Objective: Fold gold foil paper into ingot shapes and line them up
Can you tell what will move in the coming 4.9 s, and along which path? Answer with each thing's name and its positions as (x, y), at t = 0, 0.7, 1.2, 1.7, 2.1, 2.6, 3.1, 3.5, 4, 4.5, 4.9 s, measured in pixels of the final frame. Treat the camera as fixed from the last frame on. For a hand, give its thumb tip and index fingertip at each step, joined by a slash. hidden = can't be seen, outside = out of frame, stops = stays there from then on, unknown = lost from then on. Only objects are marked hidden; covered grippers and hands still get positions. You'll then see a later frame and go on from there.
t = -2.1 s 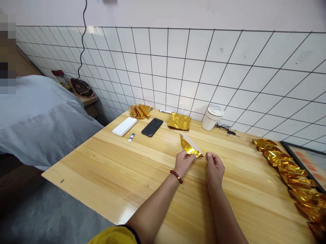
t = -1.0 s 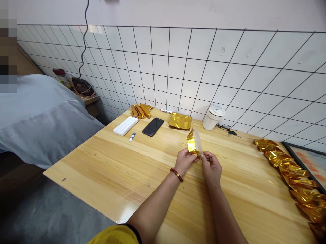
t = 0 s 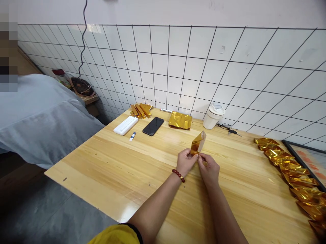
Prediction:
folded gold foil paper: (198, 143) (195, 144) (190, 141) (192, 142) (189, 142) (178, 140) (167, 142) (175, 142) (186, 143) (188, 149) (183, 148)
left hand: (200, 156)/(198, 154) (201, 157)/(199, 156) (199, 152)/(196, 150) (200, 153)/(196, 152) (198, 152)/(194, 150) (187, 145)/(184, 145) (178, 141)/(174, 141) (185, 146)/(181, 143) (190, 149)/(187, 146) (183, 145)/(180, 143) (168, 141)/(165, 139)
right hand: (199, 156)/(197, 155) (200, 157)/(198, 157) (202, 154)/(201, 154) (206, 153)/(201, 157) (197, 157)/(198, 153) (209, 154)/(206, 151) outside (199, 155)/(199, 152) (197, 151)/(197, 151) (193, 152)/(197, 147) (187, 152)/(193, 145)

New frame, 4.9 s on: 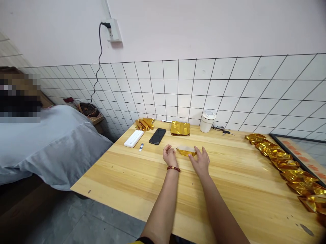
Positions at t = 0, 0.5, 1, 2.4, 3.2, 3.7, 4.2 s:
folded gold foil paper: (186, 151) (187, 152) (201, 151) (198, 150) (193, 148) (195, 149) (198, 150)
left hand: (173, 147)/(170, 145) (175, 148)/(171, 145) (185, 150)/(177, 146) (191, 149)/(191, 148) (188, 147)/(187, 147) (189, 149)/(188, 148) (192, 150)/(192, 149)
right hand: (190, 154)/(195, 147) (196, 154)/(200, 148) (209, 152)/(214, 149) (199, 151)/(203, 150) (202, 150)/(200, 149) (201, 150)/(204, 150) (205, 150)/(209, 152)

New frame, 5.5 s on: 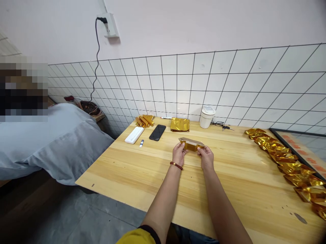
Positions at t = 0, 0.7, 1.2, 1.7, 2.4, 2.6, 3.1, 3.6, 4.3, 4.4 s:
folded gold foil paper: (192, 144) (191, 147) (191, 149) (190, 149) (189, 150) (189, 150) (185, 145) (187, 143) (185, 142) (185, 142)
left hand: (186, 143)/(185, 142) (185, 143)/(183, 143) (184, 145)/(182, 145) (184, 146)/(182, 143) (182, 147)/(180, 145) (181, 146)/(179, 144) (174, 142)/(175, 141) (180, 140)/(178, 142) (192, 144)/(189, 147) (191, 144)/(189, 147)
right hand: (198, 147)/(200, 147) (197, 147)/(199, 147) (197, 148)/(200, 146) (197, 148)/(200, 146) (197, 149)/(197, 148) (196, 149)/(197, 148) (192, 149)/(194, 148) (198, 145)/(198, 146) (194, 146)/(195, 145) (194, 147)/(195, 147)

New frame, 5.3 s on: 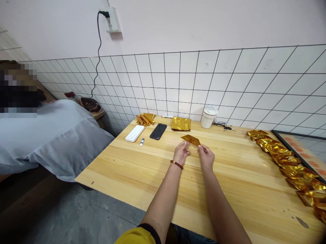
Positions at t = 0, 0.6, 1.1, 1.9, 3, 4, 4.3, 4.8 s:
folded gold foil paper: (191, 140) (184, 138) (196, 145) (187, 141) (190, 141) (190, 141) (190, 142) (192, 142)
left hand: (186, 140)/(186, 142) (188, 142)/(189, 144) (193, 148)/(194, 151) (187, 140)/(186, 141) (188, 140)/(188, 143) (189, 141)/(188, 145) (191, 143)/(190, 143) (192, 143)/(191, 144)
right hand: (198, 145)/(199, 144) (189, 151)/(187, 149) (197, 147)/(198, 146) (195, 145)/(195, 149) (196, 145)/(198, 146) (192, 146)/(194, 143) (193, 144)/(194, 146) (197, 142)/(196, 144)

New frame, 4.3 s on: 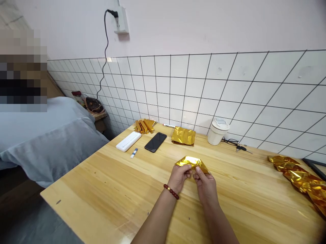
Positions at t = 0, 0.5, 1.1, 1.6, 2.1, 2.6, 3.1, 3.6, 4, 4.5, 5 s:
folded gold foil paper: (192, 163) (196, 164) (195, 162) (187, 160) (192, 160) (193, 162) (191, 159) (191, 161) (194, 162) (195, 159) (191, 159)
left hand: (193, 165)/(192, 164) (196, 165)/(194, 167) (189, 160)/(189, 161) (192, 162)/(190, 162) (185, 158)/(184, 160) (182, 157)/(182, 159) (183, 156)/(185, 158) (189, 159)/(186, 160) (185, 156)/(186, 158) (191, 160)/(190, 161) (187, 158)/(186, 161)
right hand: (197, 168)/(198, 169) (202, 166)/(201, 166) (207, 165)/(204, 167) (198, 167)/(200, 164) (204, 166)/(205, 168) (205, 166)/(206, 169) (203, 166)/(204, 167) (200, 168)/(203, 165) (204, 166)/(205, 167) (206, 165)/(206, 167) (217, 165)/(204, 166)

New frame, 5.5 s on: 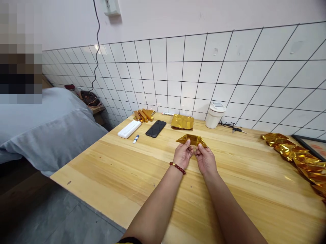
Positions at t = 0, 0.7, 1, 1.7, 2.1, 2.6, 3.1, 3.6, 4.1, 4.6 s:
folded gold foil paper: (192, 140) (189, 139) (189, 140) (190, 140) (187, 140) (186, 144) (185, 143) (189, 141) (193, 143) (189, 146)
left hand: (190, 139)/(189, 141) (183, 136)/(184, 138) (185, 136)/(184, 138) (184, 137)/(186, 138) (180, 138)/(179, 140) (179, 142)/(177, 140) (178, 142)/(176, 140) (183, 139)/(181, 137) (185, 139)/(182, 141) (188, 154)/(185, 139)
right hand: (198, 144)/(199, 146) (195, 147)/(199, 141) (197, 146)/(199, 142) (198, 145)/(201, 143) (195, 146)/(198, 143) (195, 148)/(196, 145) (192, 148)/(195, 144) (198, 145)/(200, 145) (203, 142)/(202, 147) (202, 142)/(200, 149)

